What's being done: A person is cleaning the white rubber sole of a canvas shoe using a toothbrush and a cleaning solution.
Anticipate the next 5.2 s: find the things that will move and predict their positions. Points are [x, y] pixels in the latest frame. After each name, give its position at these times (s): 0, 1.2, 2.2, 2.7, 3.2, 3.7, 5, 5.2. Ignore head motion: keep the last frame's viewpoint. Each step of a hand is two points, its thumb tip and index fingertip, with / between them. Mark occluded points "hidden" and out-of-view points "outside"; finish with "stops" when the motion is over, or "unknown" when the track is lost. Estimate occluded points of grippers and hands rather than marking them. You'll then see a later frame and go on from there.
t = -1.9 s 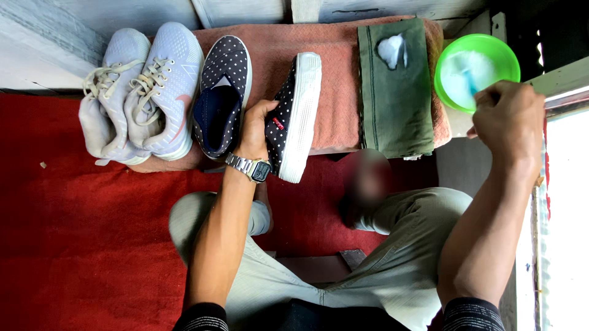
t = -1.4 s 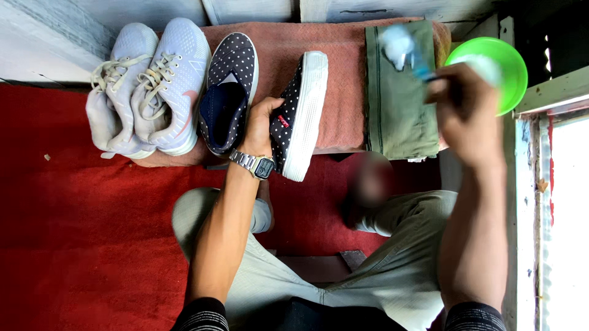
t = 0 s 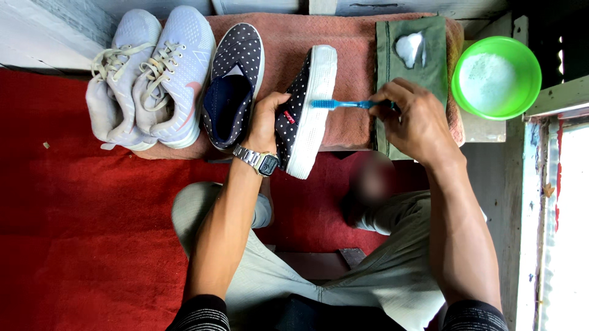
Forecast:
navy polka-dot canvas shoe: [306, 111] [307, 111] [307, 112] [308, 109] [306, 99] stops
blue toothbrush: [355, 104] [355, 110] [357, 105] [358, 103] [355, 99] [344, 116] [348, 125] [346, 128]
left hand: [289, 96]/[291, 100] [289, 96]/[291, 100] [288, 93]/[291, 98] [292, 95]/[296, 99] [285, 88]/[294, 89] stops
right hand: [385, 107]/[374, 106] [374, 110]/[371, 109] [374, 101]/[372, 104] [372, 102]/[373, 103] [361, 97]/[371, 98] [349, 118]/[359, 115] [362, 126]/[367, 121] [352, 128]/[362, 125]

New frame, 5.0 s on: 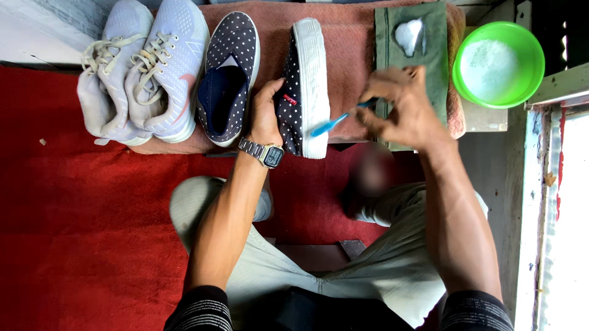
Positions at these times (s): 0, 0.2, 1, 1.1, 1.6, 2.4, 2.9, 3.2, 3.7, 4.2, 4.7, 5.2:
navy polka-dot canvas shoe: [305, 89] [305, 90] [305, 90] [306, 90] [308, 90] [306, 89] [306, 90] [305, 90] [308, 90] [312, 102] [319, 111] [319, 115]
blue toothbrush: [347, 115] [344, 118] [341, 123] [349, 111] [339, 124] [353, 100] [340, 113] [346, 107] [355, 89] [348, 101] [367, 87] [353, 101]
left hand: [290, 77]/[295, 76] [284, 79]/[293, 77] [284, 81]/[294, 81] [284, 80]/[292, 82] [286, 80]/[291, 83] [285, 78]/[290, 83] [286, 79]/[291, 83] [286, 79]/[292, 81] [291, 80]/[292, 85] [294, 88]/[296, 96] [303, 95]/[305, 103] [303, 97]/[304, 105]
right hand: [361, 116]/[366, 111] [350, 118]/[361, 115] [348, 95]/[351, 108] [361, 77]/[372, 95] [350, 101]/[353, 111] [373, 69]/[381, 84] [356, 87]/[357, 98] [361, 83]/[365, 94] [373, 62]/[381, 76] [368, 79]/[373, 87] [390, 60]/[394, 74] [373, 79]/[376, 87]

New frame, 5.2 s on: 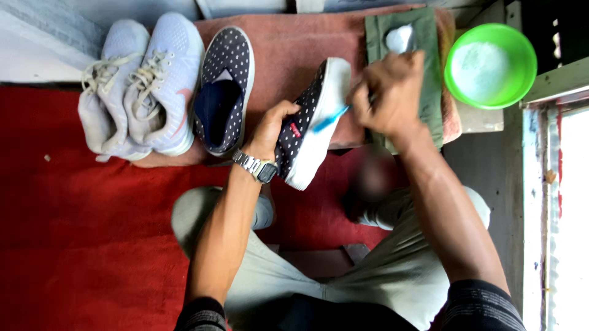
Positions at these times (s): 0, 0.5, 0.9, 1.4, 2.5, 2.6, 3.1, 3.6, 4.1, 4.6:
navy polka-dot canvas shoe: [314, 123] [315, 120] [320, 122] [321, 118] [324, 96] [323, 99] [322, 98] [318, 96] [320, 98] [326, 102]
blue toothbrush: [347, 109] [372, 81] [368, 92] [382, 78] [379, 60] [371, 72] [377, 61] [390, 41] [391, 47] [390, 65]
left hand: [298, 107]/[300, 114] [295, 106]/[299, 113] [298, 113]/[294, 120] [297, 112]/[294, 121] [293, 95]/[288, 109] [293, 97]/[301, 104] [293, 99]/[300, 102] [288, 98]/[302, 93] [288, 103]/[300, 95] [294, 106]/[300, 112]
right hand: [365, 87]/[369, 94] [399, 53]/[404, 73] [392, 63]/[397, 84] [413, 47]/[418, 69] [411, 22]/[418, 53] [402, 33]/[411, 62] [407, 24]/[411, 56] [409, 30]/[394, 49] [421, 19]/[424, 51] [424, 26]/[433, 61]

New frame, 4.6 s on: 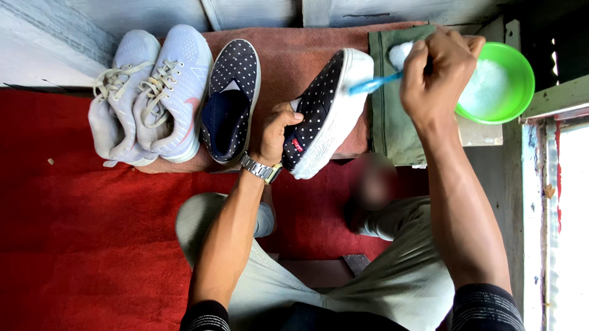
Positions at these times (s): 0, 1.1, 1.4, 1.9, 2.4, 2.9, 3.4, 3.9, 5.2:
navy polka-dot canvas shoe: [328, 112] [326, 111] [325, 110] [330, 112] [326, 110] [322, 109] [320, 107] [317, 106] [307, 100]
blue toothbrush: [390, 78] [393, 57] [395, 56] [400, 54] [387, 63] [381, 71] [387, 58] [370, 75] [376, 72]
left hand: [296, 116]/[302, 121] [296, 115]/[303, 115] [292, 118]/[298, 114] [300, 115]/[306, 121] [295, 114]/[302, 119] [290, 112]/[295, 108] [289, 111]/[293, 109] [288, 109]/[290, 112] [282, 101]/[292, 94]
right hand: [423, 42]/[432, 75] [426, 28]/[434, 59] [430, 29]/[436, 59] [433, 30]/[438, 64] [425, 35]/[432, 66] [415, 43]/[418, 71] [420, 33]/[420, 61] [403, 44]/[403, 70] [406, 46]/[413, 76]

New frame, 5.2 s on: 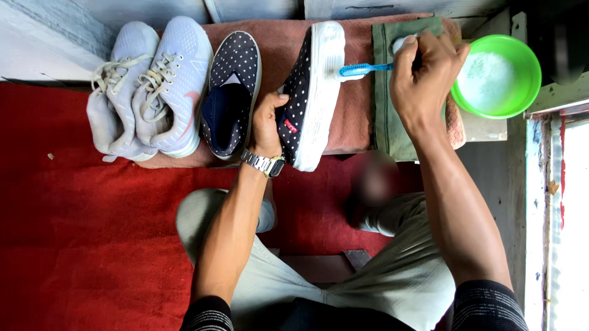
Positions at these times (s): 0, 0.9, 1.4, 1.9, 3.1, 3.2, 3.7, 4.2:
blue toothbrush: [381, 67] [361, 77] [356, 74] [347, 81] [346, 99] [345, 115] [351, 91] [351, 102]
left hand: [285, 96]/[294, 90] [288, 95]/[288, 101] [286, 90]/[288, 98] [286, 87]/[293, 92] [294, 92]/[296, 87] [292, 91]/[293, 89] [294, 83]/[294, 86] [293, 80]/[293, 73]
right hand: [412, 40]/[420, 71] [388, 52]/[384, 71] [378, 47]/[384, 71] [366, 54]/[368, 82] [367, 109]/[359, 105] [366, 123]/[359, 114] [373, 98]/[363, 90] [377, 108]/[367, 108]

